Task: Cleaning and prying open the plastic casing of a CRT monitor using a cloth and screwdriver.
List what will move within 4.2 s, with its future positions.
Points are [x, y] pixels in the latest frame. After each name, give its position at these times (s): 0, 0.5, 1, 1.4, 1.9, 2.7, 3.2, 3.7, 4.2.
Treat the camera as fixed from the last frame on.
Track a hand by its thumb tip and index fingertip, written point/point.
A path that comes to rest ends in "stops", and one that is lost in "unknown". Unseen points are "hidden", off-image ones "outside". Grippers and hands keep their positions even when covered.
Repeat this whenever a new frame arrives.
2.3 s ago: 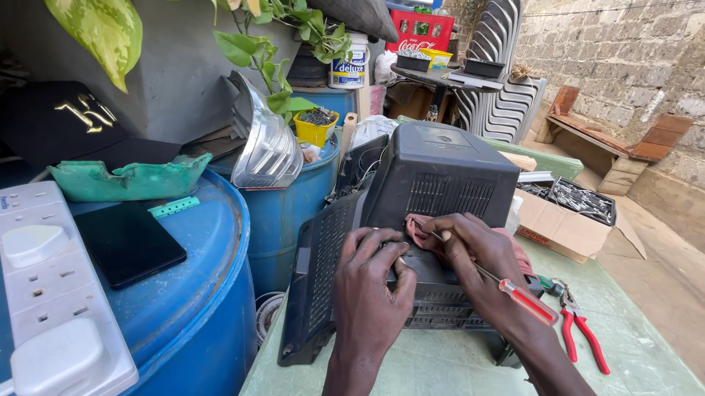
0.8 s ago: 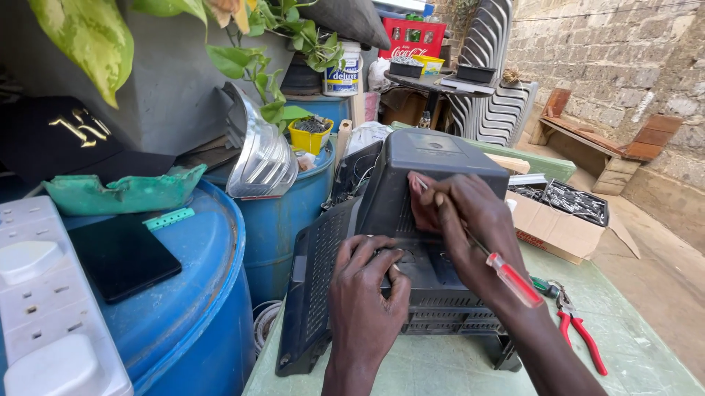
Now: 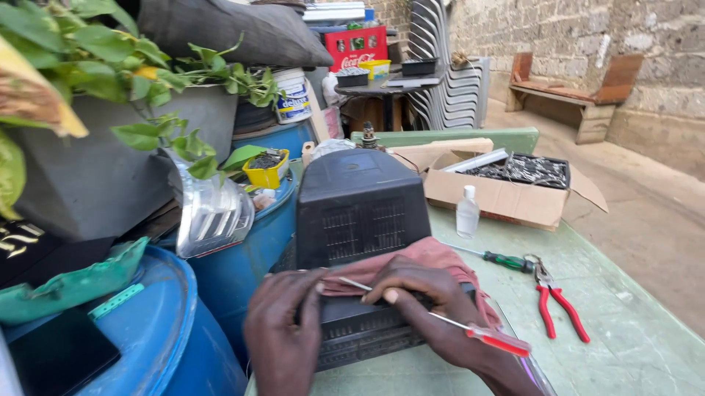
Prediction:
black plastic monitor casing: [361, 242] [368, 248] [362, 252] [351, 259] [340, 268] [370, 266] [359, 259] [360, 270] [362, 278]
pink cloth: [424, 264] [411, 302] [458, 299] [451, 321] [461, 327] [485, 340] [449, 252] [521, 345] [529, 351]
red-handled screwdriver: [468, 330] [478, 360] [510, 339] [493, 361] [499, 369] [513, 387] [461, 303] [558, 326] [536, 301]
left hand: [318, 290]/[323, 270] [351, 281]/[338, 239] [327, 285]/[296, 238] [321, 320]/[281, 245] [277, 320]/[271, 294] [258, 364]/[265, 331] [432, 378]/[406, 323] outside/[413, 379] [291, 349]/[282, 310]
right hand: [390, 300]/[375, 304] [426, 301]/[419, 287] [448, 273]/[453, 257] [438, 314]/[445, 295] unknown

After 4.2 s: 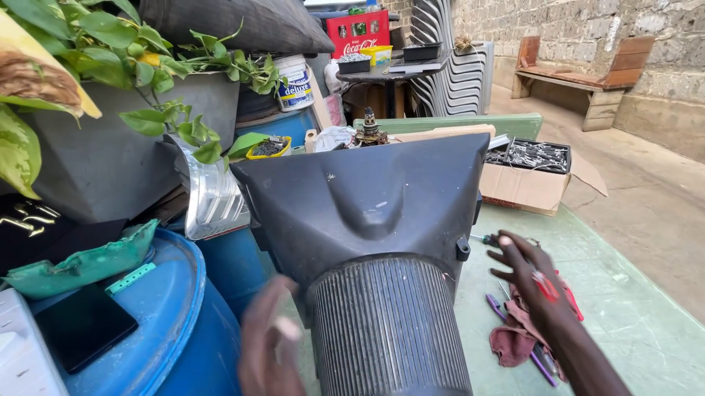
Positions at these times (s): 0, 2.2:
right hand: [506, 240]/[497, 233] [521, 263]/[536, 266]

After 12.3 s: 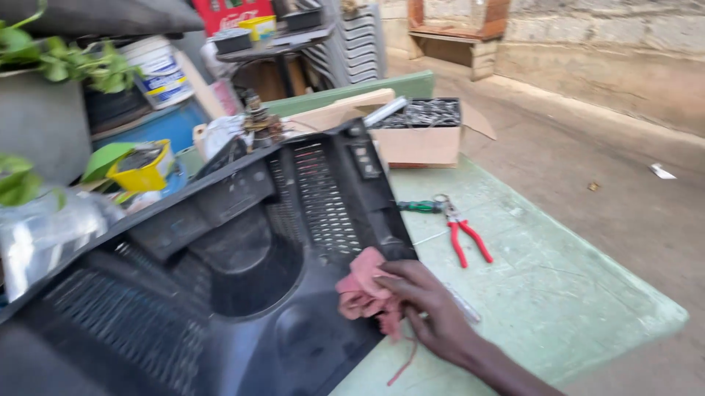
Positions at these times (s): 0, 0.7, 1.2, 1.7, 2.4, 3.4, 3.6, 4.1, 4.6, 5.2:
black plastic monitor casing: hidden hidden hidden [274, 286] [282, 284] [240, 305] [240, 305] [240, 305] [240, 305] [285, 287]
clear bottle with white cap: hidden [410, 158] [415, 191] [422, 241] [407, 364] [344, 355] [347, 355] [350, 358] [386, 283] [301, 254]
right hand: [408, 309]/[377, 281] [421, 170]/[432, 159] [420, 166]/[409, 172] [444, 217]/[415, 227] [434, 343]/[380, 361] [354, 383]/[347, 300] [355, 382]/[343, 301] [359, 378]/[355, 301] [386, 310]/[392, 275] [302, 271]/[315, 242]

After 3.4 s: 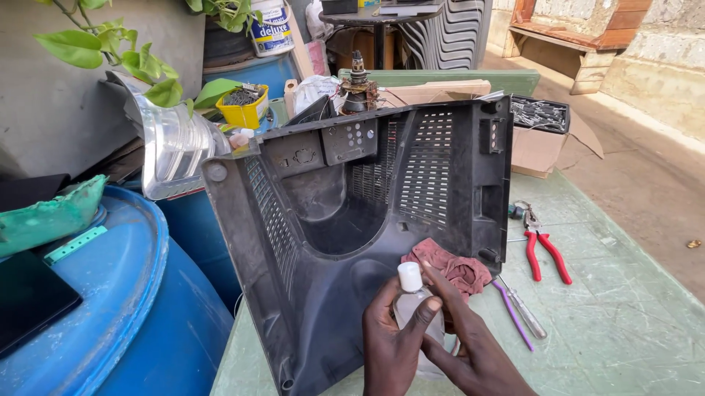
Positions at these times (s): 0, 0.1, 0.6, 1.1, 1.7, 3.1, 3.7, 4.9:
black plastic monitor casing: [352, 236] [352, 236] [352, 236] [352, 236] [360, 240] [379, 233] [367, 226] [369, 235]
clear bottle with white cap: [418, 311] [420, 313] [420, 317] [462, 260] [383, 213] [363, 193] [373, 264] [461, 248]
left hand: [437, 296]/[429, 278] [443, 297]/[432, 278] [446, 299]/[432, 279] [344, 331]/[285, 293] [292, 349]/[246, 334] [295, 355]/[281, 341] [291, 356]/[281, 341] [296, 356]/[284, 331]
right hand: [420, 340]/[427, 264] [420, 340]/[422, 264] [421, 338]/[430, 269] [459, 286]/[468, 255] [383, 229]/[397, 206] [365, 207]/[376, 180] [376, 284]/[375, 245] [460, 271]/[472, 237]

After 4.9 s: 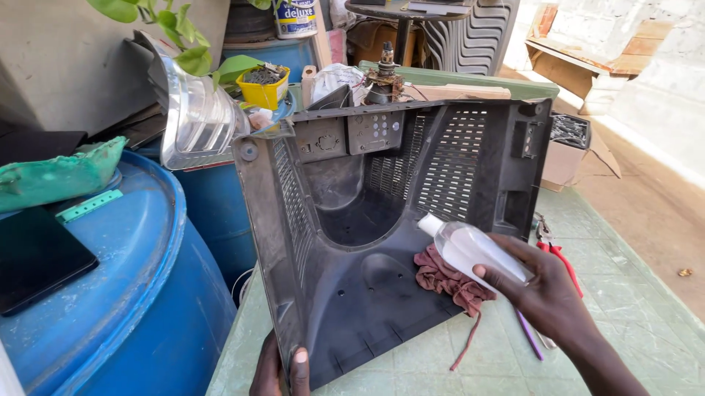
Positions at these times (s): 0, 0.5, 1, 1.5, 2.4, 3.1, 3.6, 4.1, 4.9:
black plastic monitor casing: [380, 231] [381, 238] [381, 238] [381, 238] [371, 231] [370, 233] [384, 225] [387, 222] [383, 216]
pink cloth: [449, 280] [495, 285] [562, 339] [528, 332] stops
clear bottle with white cap: [474, 253] [516, 259] [546, 258] [492, 245] [461, 216] [433, 203] [349, 228] [356, 259] [397, 269]
left hand: [295, 345]/[283, 319] [479, 294]/[459, 249] [528, 353]/[539, 310] [290, 362]/[246, 338] [299, 347]/[282, 318] [264, 318]/[258, 303] [276, 329]/[267, 311] [280, 331]/[277, 313] [306, 348]/[304, 318]
right hand: [472, 275]/[484, 244] [526, 273]/[536, 254] [549, 276]/[567, 243] [492, 262]/[499, 227] [458, 231]/[472, 207] [430, 225]/[444, 195] [344, 256]/[352, 213] [355, 286]/[361, 244] [394, 285]/[406, 258]

